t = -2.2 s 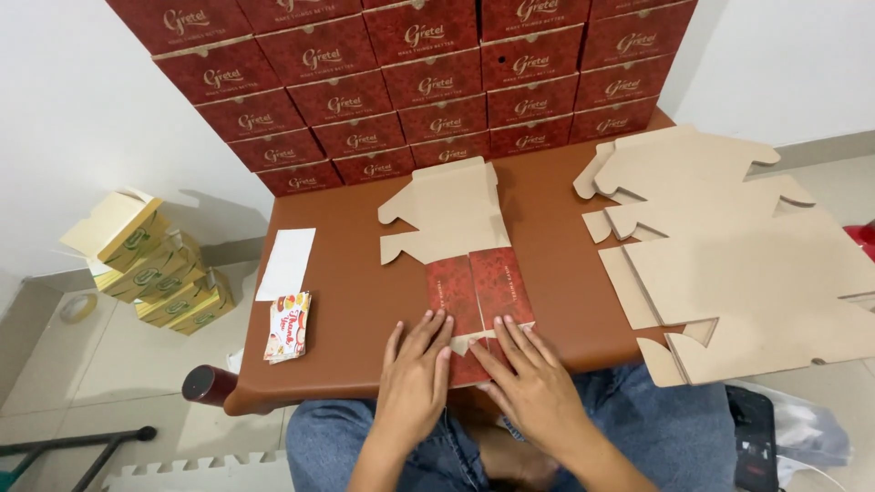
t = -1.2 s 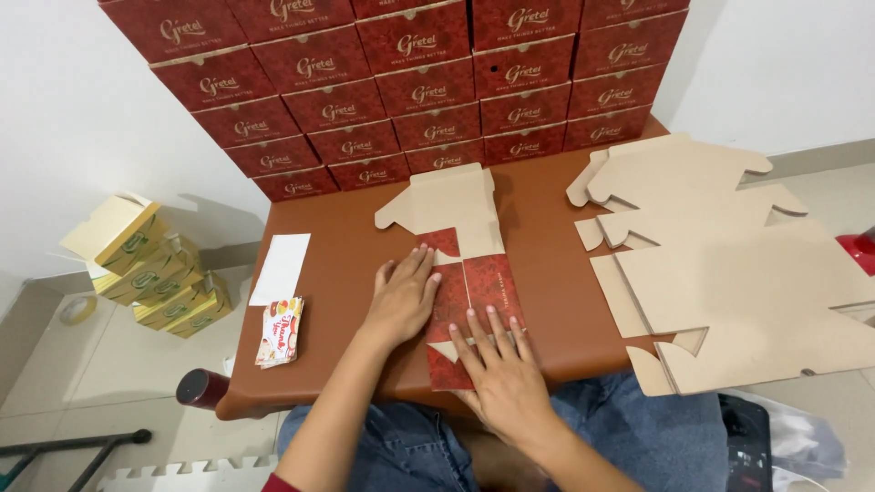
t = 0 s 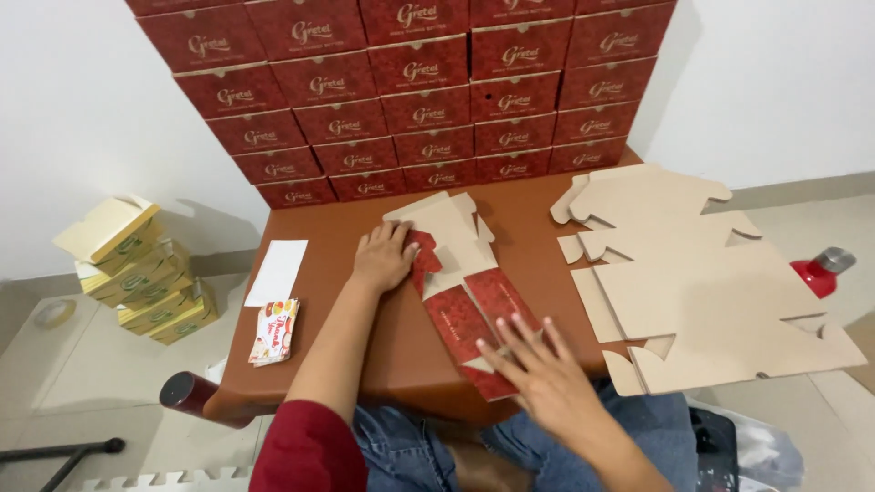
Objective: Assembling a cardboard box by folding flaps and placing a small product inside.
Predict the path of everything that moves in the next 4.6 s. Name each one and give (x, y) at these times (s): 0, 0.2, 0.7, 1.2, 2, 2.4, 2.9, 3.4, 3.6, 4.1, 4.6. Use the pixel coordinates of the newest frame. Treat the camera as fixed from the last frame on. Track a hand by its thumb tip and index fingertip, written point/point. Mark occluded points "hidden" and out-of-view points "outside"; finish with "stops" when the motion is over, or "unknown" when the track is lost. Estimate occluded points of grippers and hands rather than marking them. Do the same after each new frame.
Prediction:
red and tan cardboard box: (462, 284) (468, 281) (470, 280) (464, 280) (450, 285) (453, 282) (446, 293) (439, 305) (430, 305) (434, 304) (447, 295)
left hand: (414, 244)/(406, 222) (386, 268)/(373, 253) (500, 309)/(499, 301) (475, 311)/(489, 309) (468, 324)/(491, 320) (500, 341)/(520, 339) (419, 367)/(420, 327) (415, 402)/(409, 404) (406, 391)/(404, 388) (412, 388)/(406, 379) (433, 371)/(418, 361)
right hand: (509, 390)/(481, 341) (580, 355)/(579, 293) (586, 350)/(594, 331) (546, 337)/(545, 331) (513, 337)/(507, 328) (574, 314)/(547, 300) (509, 399)/(504, 385) (453, 349)/(456, 339) (458, 356)/(467, 356) (459, 350)/(457, 357) (457, 350)/(454, 353)

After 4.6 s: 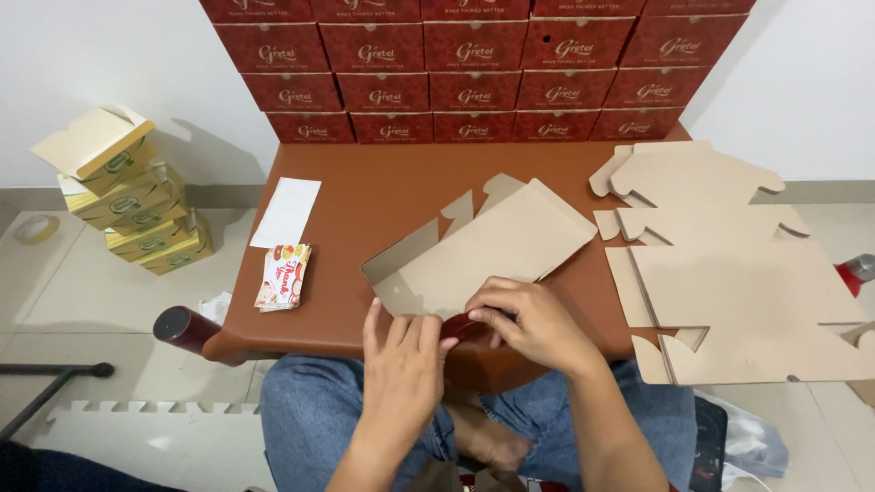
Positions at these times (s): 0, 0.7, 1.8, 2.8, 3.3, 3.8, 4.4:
left hand: (452, 337)/(437, 326) (444, 326)/(437, 328) (422, 337)/(424, 314) (414, 311)/(416, 306) (422, 341)/(439, 301) (421, 336)/(422, 324) (422, 324)/(421, 303)
right hand: (477, 318)/(474, 320) (547, 295)/(531, 282) (516, 315)/(493, 309) (474, 353)/(457, 316) (428, 381)/(436, 328) (541, 341)/(535, 316) (542, 333)/(533, 308)

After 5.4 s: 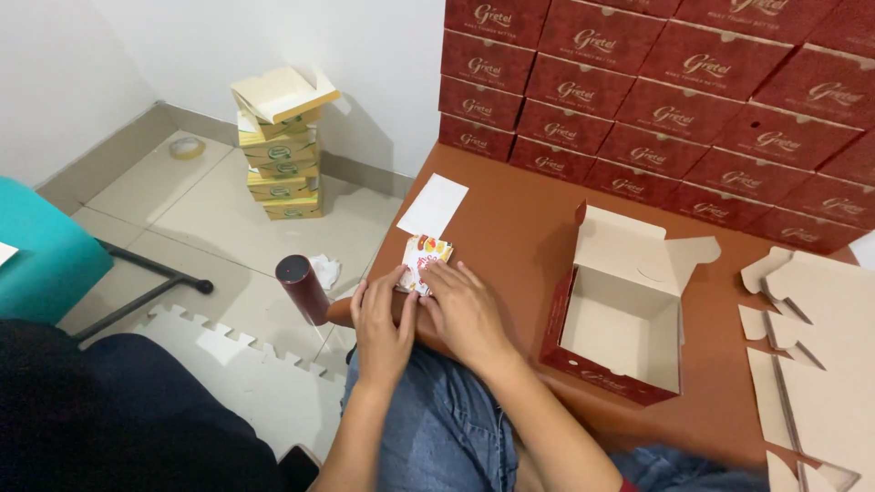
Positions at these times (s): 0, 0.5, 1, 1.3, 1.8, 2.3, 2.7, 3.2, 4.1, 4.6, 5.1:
Thank You card: (425, 260) (426, 256) (480, 347) (619, 354) (620, 361) (630, 368) stops
white paper napkin: (432, 205) (432, 205) (432, 205) (432, 205) (432, 205) (432, 205) (441, 208) (437, 191) (660, 334) (637, 341) (669, 355)
left hand: (417, 294)/(406, 270) (417, 292)/(408, 264) (439, 313)/(458, 299) (569, 339)/(573, 289) (587, 328)/(590, 326) (515, 209)/(507, 207) (417, 224)/(403, 223) (411, 198)/(411, 190) (601, 301)/(619, 296) (583, 298)/(591, 310) (632, 258)/(623, 249)
right hand: (425, 302)/(421, 273) (445, 285)/(429, 281) (510, 379)/(500, 363) (644, 364)/(634, 346) (645, 350)/(631, 349) (690, 361)/(690, 355) (697, 429)/(693, 413) (707, 447)/(707, 424) (680, 332)/(675, 290) (648, 311)/(641, 312) (716, 255)/(733, 235)

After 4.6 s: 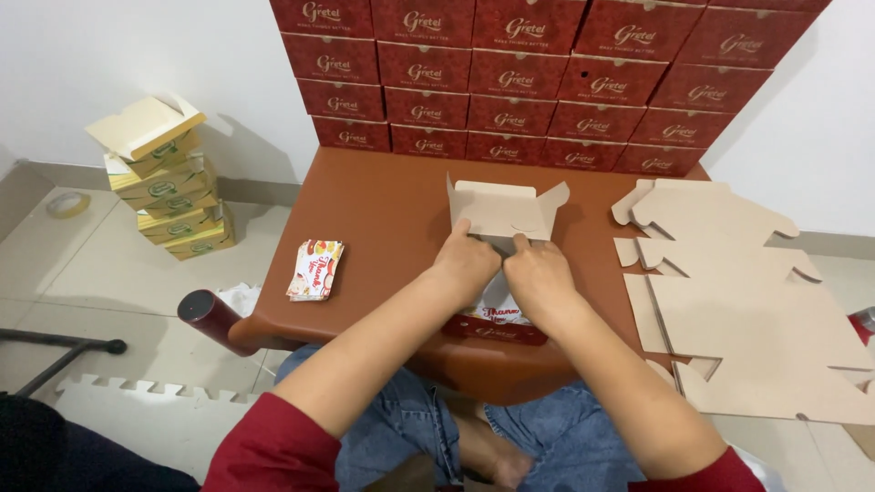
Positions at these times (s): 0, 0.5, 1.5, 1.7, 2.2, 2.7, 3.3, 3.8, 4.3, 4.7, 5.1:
red and tan cardboard box: (502, 260) (502, 268) (509, 294) (511, 290) (511, 289) (509, 295) (507, 297) (504, 292) (516, 287) (506, 288) (515, 289)
left hand: (466, 265)/(477, 274) (485, 217)/(475, 211) (446, 282)/(451, 242) (445, 285)/(456, 250) (446, 287)/(456, 248) (445, 281)/(454, 248) (458, 296)/(420, 295) (546, 324)/(524, 280) (534, 318)/(516, 276) (540, 316)/(520, 306) (539, 317)/(524, 296)
right hand: (523, 261)/(518, 264) (561, 196)/(571, 175) (570, 295)/(568, 242) (567, 292)/(560, 248) (567, 292)/(559, 249) (568, 289)/(561, 251) (572, 290)/(563, 252) (567, 279)/(557, 239) (574, 273)/(567, 239) (563, 295)/(555, 253) (565, 294)/(561, 251)

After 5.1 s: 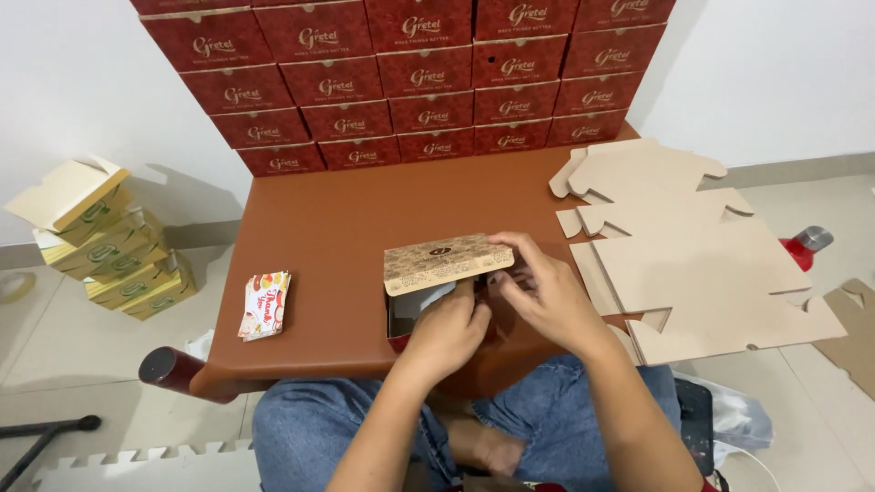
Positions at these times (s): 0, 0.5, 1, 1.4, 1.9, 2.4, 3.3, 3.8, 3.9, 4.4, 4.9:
red and tan cardboard box: (443, 287) (434, 276) (444, 275) (437, 275) (431, 272) (436, 272) (438, 268) (443, 269) (443, 274) (431, 268) (427, 256)
left hand: (483, 308)/(471, 289) (478, 293)/(462, 278) (372, 330)/(374, 316) (374, 277)/(372, 249) (377, 285)/(368, 235) (377, 281)/(382, 242) (379, 286)/(387, 246) (382, 284)/(394, 261) (381, 287)/(395, 264) (497, 341)/(443, 306) (440, 312)/(433, 306)
right hand: (502, 282)/(490, 241) (492, 276)/(477, 236) (488, 269)/(481, 227) (485, 262)/(471, 232) (478, 268)/(468, 231) (495, 274)/(487, 225) (504, 272)/(489, 234) (507, 286)/(487, 248) (508, 286)/(489, 250) (491, 278)/(488, 249) (471, 285)/(442, 286)

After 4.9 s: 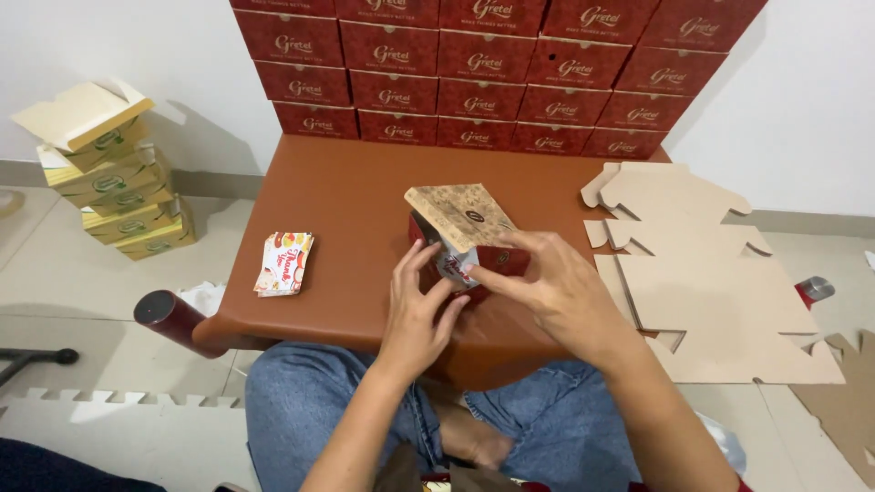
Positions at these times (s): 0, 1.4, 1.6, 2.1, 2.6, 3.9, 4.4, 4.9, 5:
red and tan cardboard box: (465, 239) (446, 238) (449, 240) (444, 231) (447, 234) (449, 242) (461, 250) (475, 252) (480, 253)
left hand: (466, 298)/(459, 290) (465, 288)/(457, 285) (465, 288)/(458, 285) (464, 287)/(457, 285) (463, 290)/(460, 288) (473, 288)/(467, 285) (430, 296)/(441, 278) (417, 252)/(439, 222) (421, 267)/(441, 236)
right hand: (510, 274)/(480, 271) (488, 269)/(496, 275) (505, 262)/(500, 275) (490, 282)/(493, 277) (495, 284)/(501, 278) (509, 261)/(504, 261) (526, 286)/(518, 289) (530, 276)/(503, 251) (545, 275)/(510, 251)

